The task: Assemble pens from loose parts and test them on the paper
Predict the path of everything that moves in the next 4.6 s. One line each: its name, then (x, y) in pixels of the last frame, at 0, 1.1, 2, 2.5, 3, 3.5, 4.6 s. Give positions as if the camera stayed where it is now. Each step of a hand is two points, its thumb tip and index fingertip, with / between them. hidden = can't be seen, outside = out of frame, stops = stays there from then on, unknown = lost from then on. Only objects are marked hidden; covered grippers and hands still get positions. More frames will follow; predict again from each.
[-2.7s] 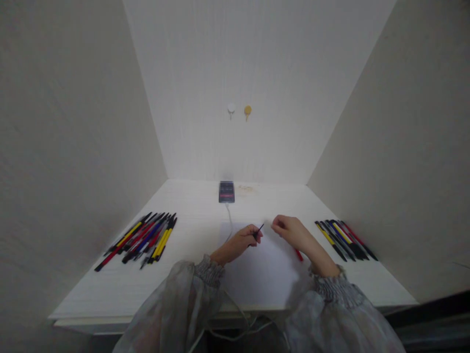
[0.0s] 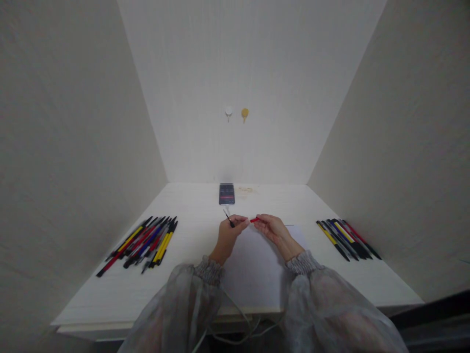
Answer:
black pen grip with ink refill: (231, 222) (232, 223) (239, 221) (244, 225) (243, 226) (243, 227) (239, 223)
right hand: (256, 216)/(259, 218) (254, 219)/(256, 221) (261, 214)/(264, 215) (263, 211)/(268, 213) (266, 211)/(275, 207) (262, 215)/(273, 206) (259, 223)/(262, 221)

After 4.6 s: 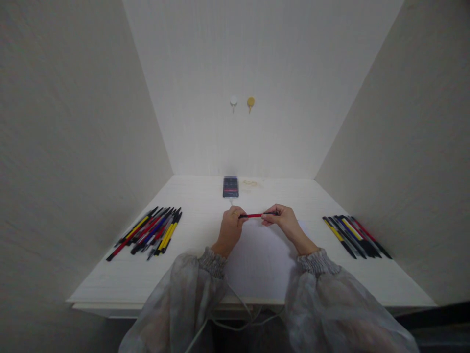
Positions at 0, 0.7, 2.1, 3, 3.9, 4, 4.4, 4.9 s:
red pen barrel: (263, 215) (261, 213) (261, 216) (259, 220) (266, 216) (267, 217) (270, 213) (295, 206)
black pen grip with ink refill: (242, 216) (242, 215) (244, 221) (242, 220) (247, 218) (248, 218) (252, 223) (280, 223)
left hand: (246, 217)/(247, 217) (245, 217)/(247, 216) (248, 223)/(248, 220) (247, 222)/(245, 221) (249, 221)/(247, 215) (249, 222)/(248, 220) (254, 228)/(250, 228) (255, 226)/(251, 225)
right hand: (263, 216)/(266, 215) (263, 214)/(266, 215) (262, 216)/(262, 217) (259, 221)/(257, 221) (267, 212)/(271, 217) (267, 212)/(271, 217) (270, 207)/(271, 210) (305, 195)/(295, 200)

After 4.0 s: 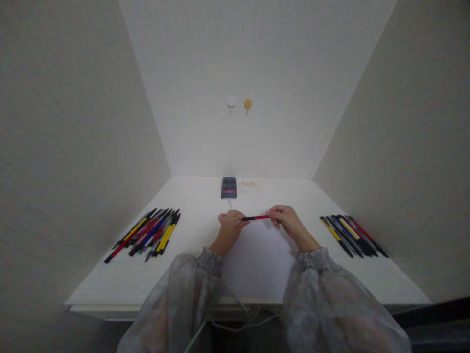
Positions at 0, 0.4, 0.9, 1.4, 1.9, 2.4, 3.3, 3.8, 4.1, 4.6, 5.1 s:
red pen barrel: (266, 217) (269, 213) (294, 206) (295, 209) (294, 210) (278, 211) (279, 211) (277, 209) (276, 209) (286, 214) (273, 205)
black pen grip with ink refill: (248, 219) (251, 223) (279, 223) (279, 225) (278, 225) (258, 212) (268, 223) (270, 225) (270, 226) (265, 210) (276, 228)
left hand: (248, 222)/(247, 220) (253, 228)/(249, 228) (255, 226)/(251, 225) (249, 225)/(246, 228) (251, 234)/(249, 226) (259, 244)/(253, 225) stops
right hand: (267, 212)/(270, 217) (269, 207)/(270, 210) (304, 195)/(294, 200) (305, 199)/(296, 200) (304, 198)/(294, 201) (281, 200)/(267, 209) (266, 214)/(268, 222) (267, 216)/(269, 223) (266, 218)/(269, 225) (273, 203)/(264, 208) (271, 205)/(275, 210)

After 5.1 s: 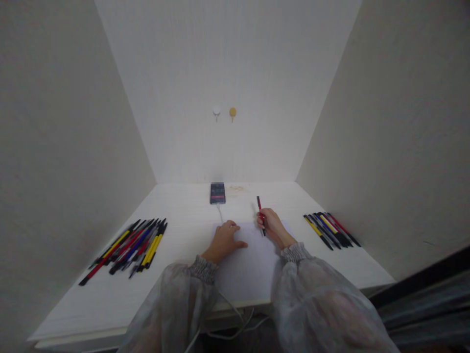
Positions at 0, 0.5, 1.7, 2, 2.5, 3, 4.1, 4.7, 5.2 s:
red pen barrel: (260, 208) (276, 205) (296, 221) (304, 224) (308, 224) (307, 221) (309, 227) stops
black pen grip with ink refill: (264, 229) (261, 220) hidden hidden hidden hidden (325, 244) stops
yellow pen barrel: (151, 252) (151, 252) (151, 252) (151, 252) (151, 252) (151, 252) (151, 252) (150, 254) (189, 238)
right hand: (258, 208)/(262, 212) (287, 199)/(276, 213) (303, 230)/(300, 229) (315, 232)/(313, 232) (317, 230)/(314, 230) (310, 225)/(309, 224) (242, 217)/(241, 221) stops

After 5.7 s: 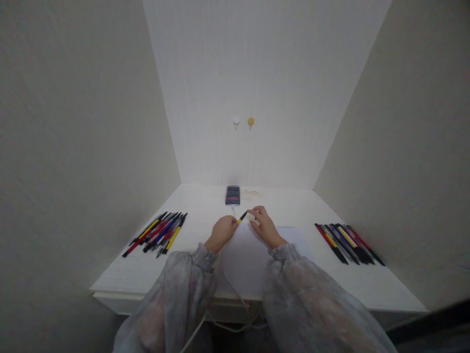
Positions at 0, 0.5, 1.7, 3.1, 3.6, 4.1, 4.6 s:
yellow pen barrel: (236, 223) (262, 205) (265, 207) (259, 227) (256, 220) (259, 222) (258, 225)
black pen grip with ink refill: (243, 216) (255, 217) (258, 223) (245, 215) stops
left hand: (237, 223)/(236, 225) (250, 214)/(250, 216) (258, 228)/(258, 233) (241, 209)/(241, 211) (242, 210)/(240, 214) stops
right hand: (253, 221)/(247, 213) (255, 214)/(254, 211) (257, 213)/(260, 221) (257, 223)/(253, 228) (258, 221)/(258, 221) (260, 219)/(260, 221) (258, 221)/(259, 226)

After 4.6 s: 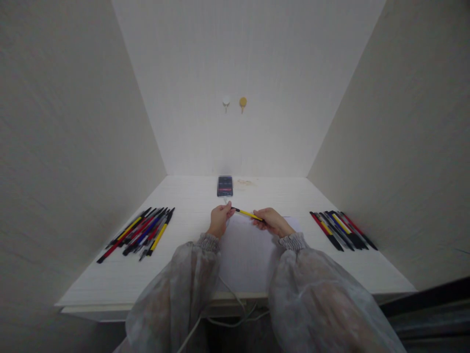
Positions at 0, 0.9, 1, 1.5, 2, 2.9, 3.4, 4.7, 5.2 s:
yellow pen barrel: (252, 217) (251, 214) (252, 214) (257, 215) (268, 219) (275, 205) (283, 227) (273, 225) (282, 230)
black pen grip with ink refill: (236, 210) (235, 208) (234, 208) (230, 206) (238, 214) (243, 223) stops
left hand: (232, 203)/(230, 208) (229, 201)/(229, 207) (229, 201)/(228, 207) (223, 200)/(223, 205) (235, 204)/(230, 209) (243, 211)/(237, 215) stops
right hand: (252, 212)/(253, 218) (254, 216)/(257, 215) (255, 215)/(257, 214) (262, 216)/(260, 217) (270, 217)/(270, 215) (273, 201)/(276, 202) (290, 231)/(287, 232) (273, 228)/(272, 230) (283, 232)/(287, 235)

